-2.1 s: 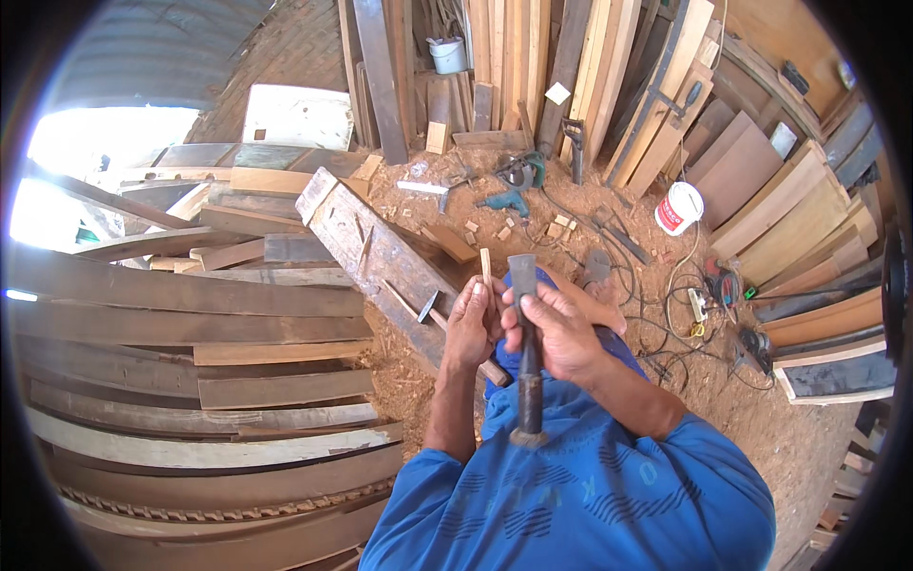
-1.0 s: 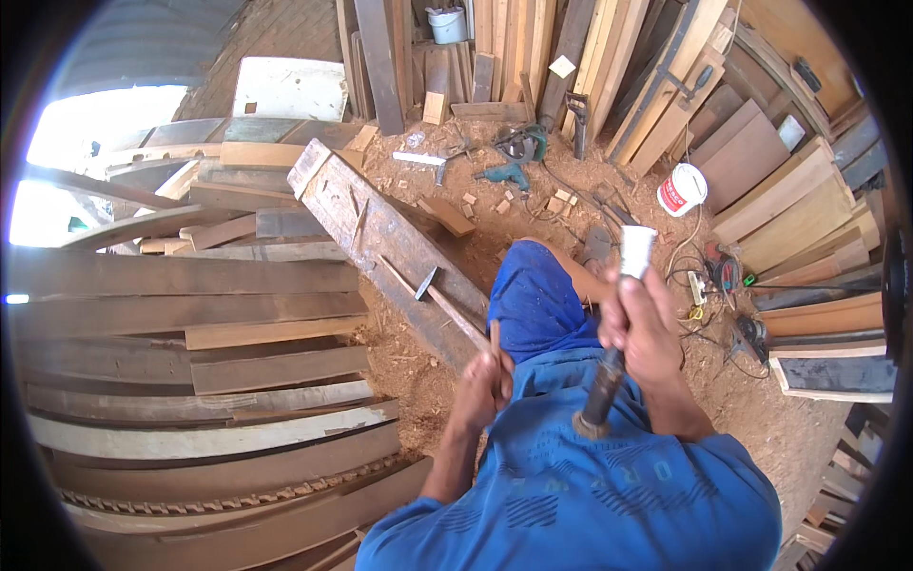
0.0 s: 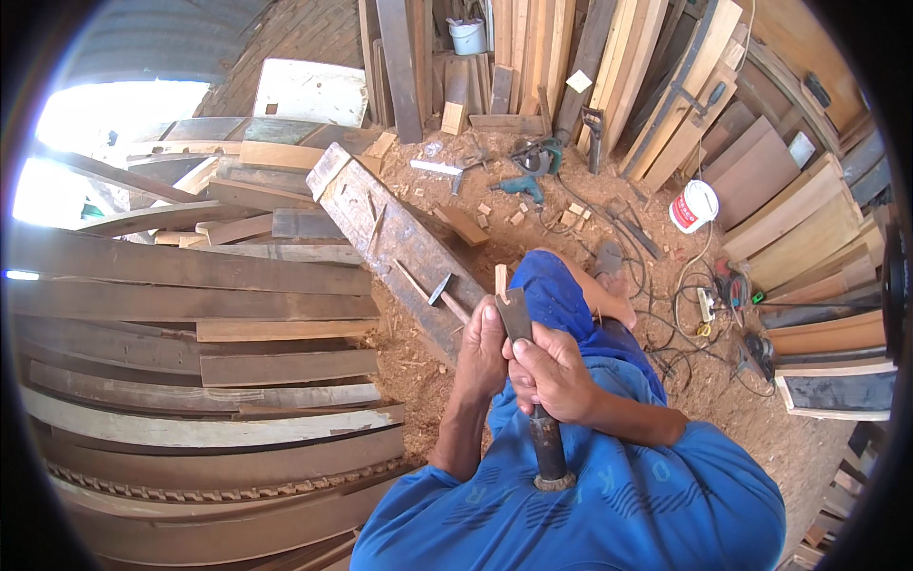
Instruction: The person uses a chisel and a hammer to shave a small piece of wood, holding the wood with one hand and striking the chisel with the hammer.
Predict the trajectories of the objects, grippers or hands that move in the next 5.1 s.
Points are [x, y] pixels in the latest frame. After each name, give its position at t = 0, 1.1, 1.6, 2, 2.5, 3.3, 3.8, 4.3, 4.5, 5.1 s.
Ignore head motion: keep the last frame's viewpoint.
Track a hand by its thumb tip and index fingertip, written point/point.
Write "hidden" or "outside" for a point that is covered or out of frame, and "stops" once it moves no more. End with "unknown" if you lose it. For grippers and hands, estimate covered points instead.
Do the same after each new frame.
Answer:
wide steel chisel with dark handle: [534, 388] [536, 343] [528, 392] [590, 339] [567, 321] [532, 393] [586, 368] [526, 382] [536, 387] [592, 348]
thin pale wooden peg: [501, 294] [496, 272] [501, 295] [520, 359] [535, 309] [508, 274] [554, 345] [507, 260] [516, 272] [553, 364]
left hand: [487, 302]/[512, 316] [487, 286]/[514, 300] [488, 311]/[510, 330] [511, 364]/[529, 383] [520, 319]/[542, 341] [494, 292]/[513, 311] [529, 347]/[540, 369] [486, 279]/[510, 290] [497, 294]/[519, 308] [535, 372]/[539, 392]
right hand: [516, 343]/[508, 357] [537, 284]/[523, 287] [513, 348]/[506, 363] [580, 298]/[567, 304] [540, 291]/[535, 295] [517, 342]/[508, 354] [581, 331]/[568, 341] [511, 331]/[502, 343] [520, 340]/[513, 354] [587, 311]/[576, 314]

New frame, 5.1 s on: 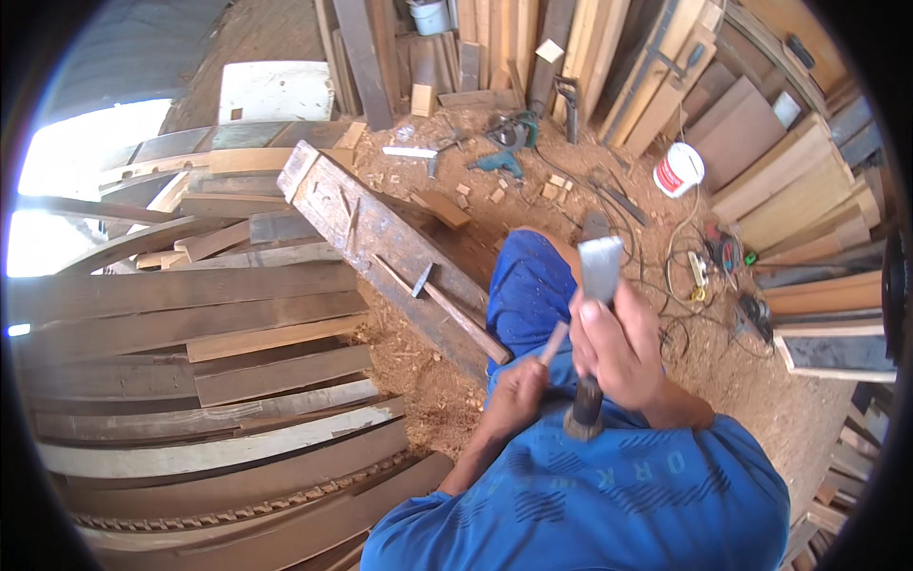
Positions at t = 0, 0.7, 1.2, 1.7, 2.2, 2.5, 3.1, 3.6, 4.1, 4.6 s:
wide steel chisel with dark handle: [592, 340] [545, 346] [540, 380] [527, 369] [561, 362] [525, 385] [546, 382] [554, 361] [557, 375] [613, 319]
thin pale wooden peg: [551, 350] [504, 262] [508, 281] [499, 249] [488, 299] [489, 252] [499, 268] [501, 268] [522, 286] [514, 336]
left hand: [533, 360]/[538, 380] [493, 273]/[513, 285] [500, 304]/[513, 320] [475, 266]/[500, 270] [478, 308]/[497, 331] [469, 259]/[490, 281] [488, 289]/[513, 307] [486, 286]/[508, 305] [510, 306]/[522, 327] [508, 349]/[521, 367]
right hand: [585, 300]/[573, 303] [535, 284]/[521, 293] [528, 327]/[516, 342] [509, 314]/[500, 322] [556, 304]/[542, 318] [500, 329]/[494, 342] [525, 331]/[517, 345] [542, 303]/[531, 316] [542, 329]/[531, 345] [610, 277]/[601, 280]

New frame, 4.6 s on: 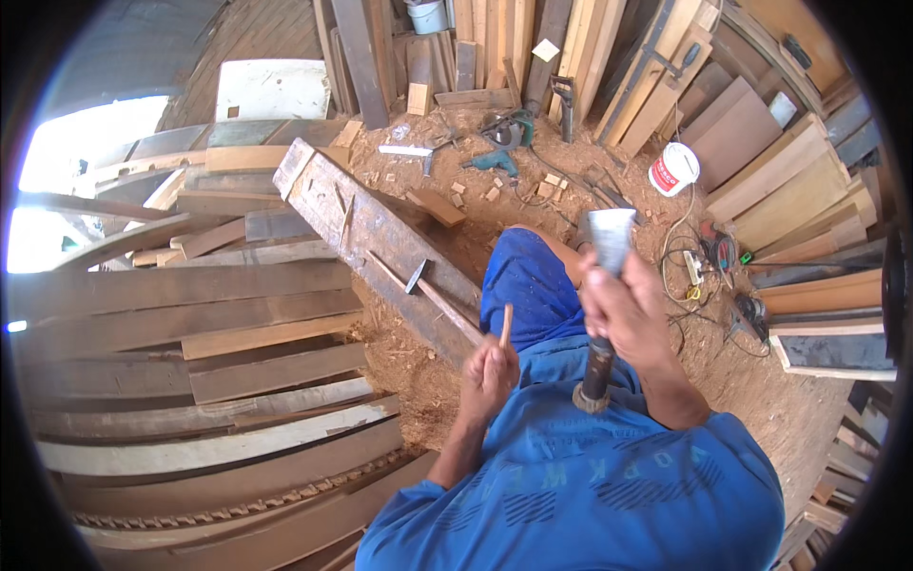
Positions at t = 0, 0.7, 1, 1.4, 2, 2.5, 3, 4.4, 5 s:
wide steel chisel with dark handle: [603, 313] [546, 323] [523, 373] [589, 342] [521, 380] [520, 371] [531, 375] [519, 376] [562, 344]
thin pale wooden peg: [505, 333] [498, 267] [491, 269] [513, 348] [480, 257] [474, 250] [492, 274] [489, 247] [497, 293]
left hand: [498, 345]/[513, 364] [489, 280]/[510, 293] [483, 290]/[502, 280] [505, 353]/[521, 368] [467, 269]/[492, 282] [459, 273]/[484, 291] [479, 302]/[506, 294] [471, 266]/[489, 270] [489, 316]/[509, 329]
right hand: [600, 270]/[591, 274] [544, 261]/[525, 262] [504, 317]/[491, 333] [593, 282]/[575, 294] [499, 321]/[491, 337] [493, 306]/[486, 323] [510, 323]/[503, 339] [498, 314]/[487, 326] [561, 280]/[547, 287]

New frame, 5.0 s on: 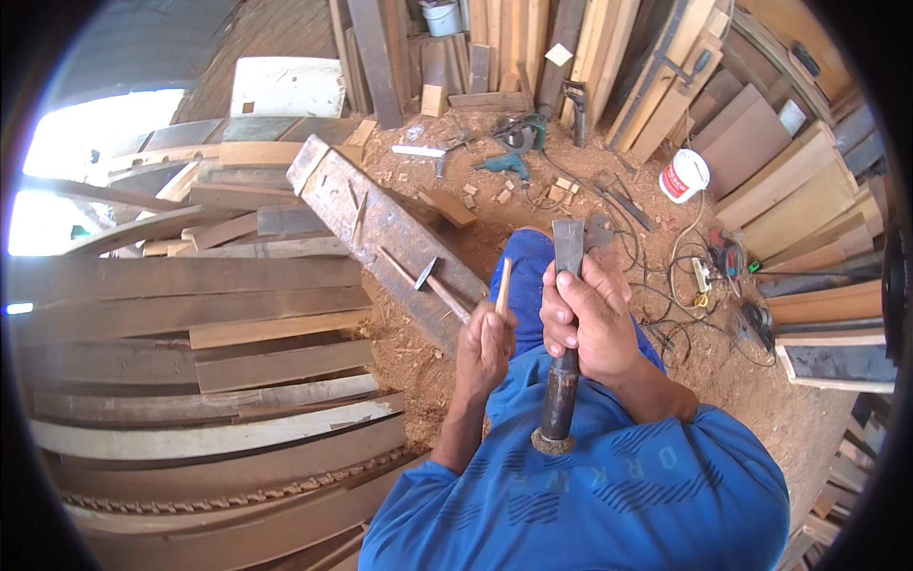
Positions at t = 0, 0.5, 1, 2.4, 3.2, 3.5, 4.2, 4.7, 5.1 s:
wide steel chisel with dark handle: [564, 340] [526, 371] [531, 373] [558, 340] [513, 366] [542, 367] [558, 308] [524, 380] [564, 360]
thin pale wooden peg: [502, 291] [496, 249] [498, 267] [496, 286] [468, 244] [509, 312] [515, 276] [491, 260] [532, 346]
left hand: [493, 313]/[513, 327] [480, 276]/[500, 278] [493, 301]/[501, 298] [485, 307]/[503, 330] [452, 269]/[480, 287] [494, 314]/[500, 338] [501, 294]/[524, 308] [479, 284]/[497, 291] [516, 338]/[525, 346]
right hand: [563, 277]/[549, 284] [510, 306]/[499, 318] [511, 321]/[502, 332] [545, 279]/[534, 293] [484, 308]/[480, 326] [523, 319]/[516, 334] [553, 246]/[538, 248] [501, 323]/[491, 338] [554, 312]/[534, 324]

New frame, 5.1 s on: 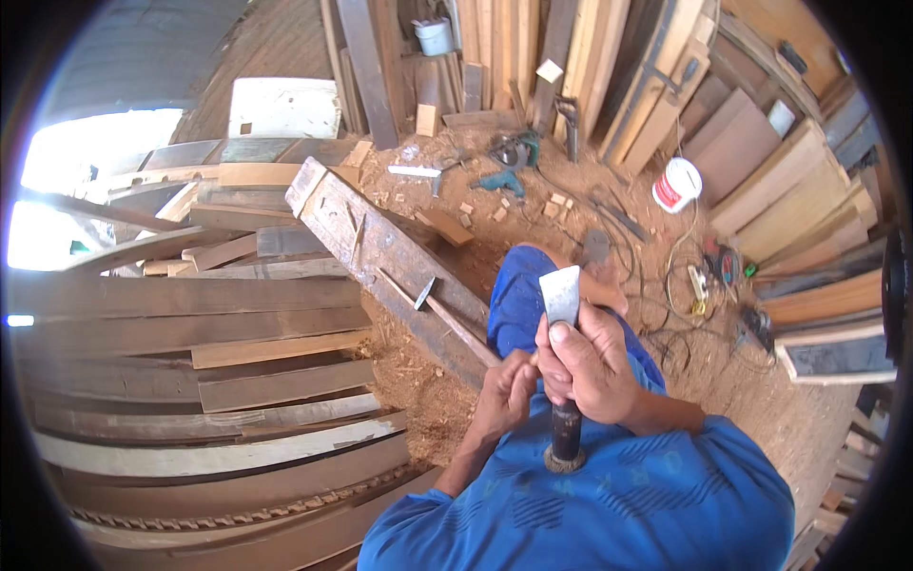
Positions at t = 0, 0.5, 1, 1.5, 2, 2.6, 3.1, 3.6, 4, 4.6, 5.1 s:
wide steel chisel with dark handle: [564, 371] [524, 386] [533, 385] [560, 370] [535, 377] [546, 380] [581, 314] [568, 330] [536, 383] [563, 359] [541, 382]
thin pale wooden peg: [534, 360] [489, 264] [492, 274] [521, 301] [499, 263] [510, 303] [537, 319] [521, 285] [507, 269] [505, 296] [509, 281]
left hand: [518, 352]/[526, 360] [478, 288]/[494, 291] [483, 302]/[501, 308] [521, 338]/[529, 349] [491, 291]/[508, 296] [512, 333]/[521, 332] [539, 331]/[540, 325] [511, 299]/[532, 313] [493, 288]/[511, 299] [507, 318]/[517, 325] [504, 304]/[515, 311]
right hand: [553, 326]/[535, 338] [499, 327]/[490, 342] [511, 336]/[499, 353] [557, 323]/[543, 336] [523, 311]/[513, 324] [534, 326]/[523, 341] [553, 286]/[552, 292] [569, 267]/[551, 265] [516, 327]/[506, 340] [560, 295]/[546, 307] [525, 323]/[514, 337]

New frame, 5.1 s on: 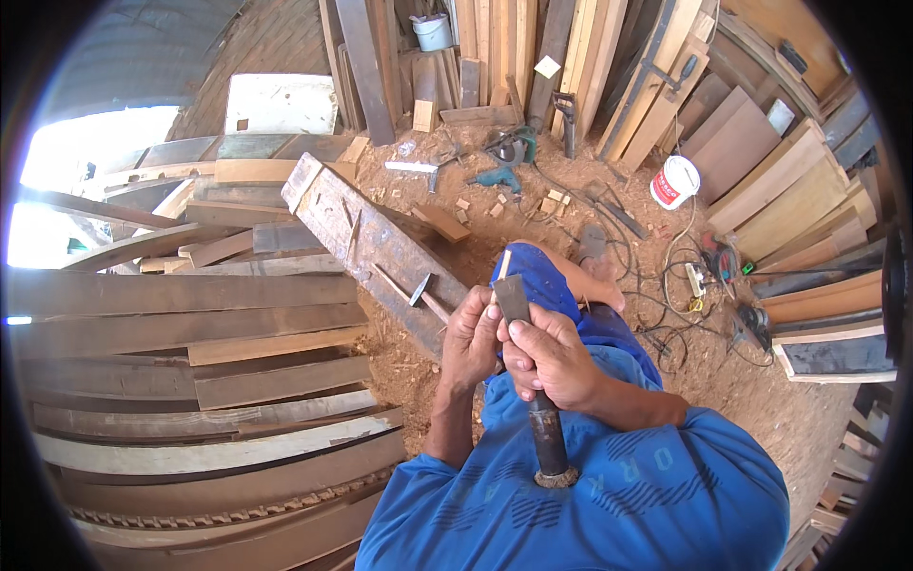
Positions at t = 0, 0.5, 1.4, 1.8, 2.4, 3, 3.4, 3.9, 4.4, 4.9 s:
wide steel chisel with dark handle: [534, 381] [570, 348] [551, 335] [528, 385] [522, 384] [533, 383] [543, 379] [532, 380] stops
thin pale wooden peg: [501, 280] [538, 359] [503, 273] [497, 272] [485, 261] [494, 275] [506, 284] [499, 276] [479, 287] [496, 283]
left hand: [496, 302]/[507, 309] [530, 359]/[538, 363] [496, 290]/[515, 301] [488, 295]/[503, 299] [474, 284]/[491, 289] [485, 303]/[505, 301] [505, 321]/[518, 331] [492, 302]/[507, 303] [464, 299]/[492, 312] [488, 303]/[502, 306]
right hand: [516, 322]/[505, 336] [569, 298]/[553, 307] [554, 268]/[535, 270] [509, 325]/[498, 342] [501, 316]/[490, 331] [511, 328]/[500, 345] [535, 324]/[520, 340] [516, 315]/[506, 331] [520, 312]/[506, 323] [511, 322]/[503, 335]

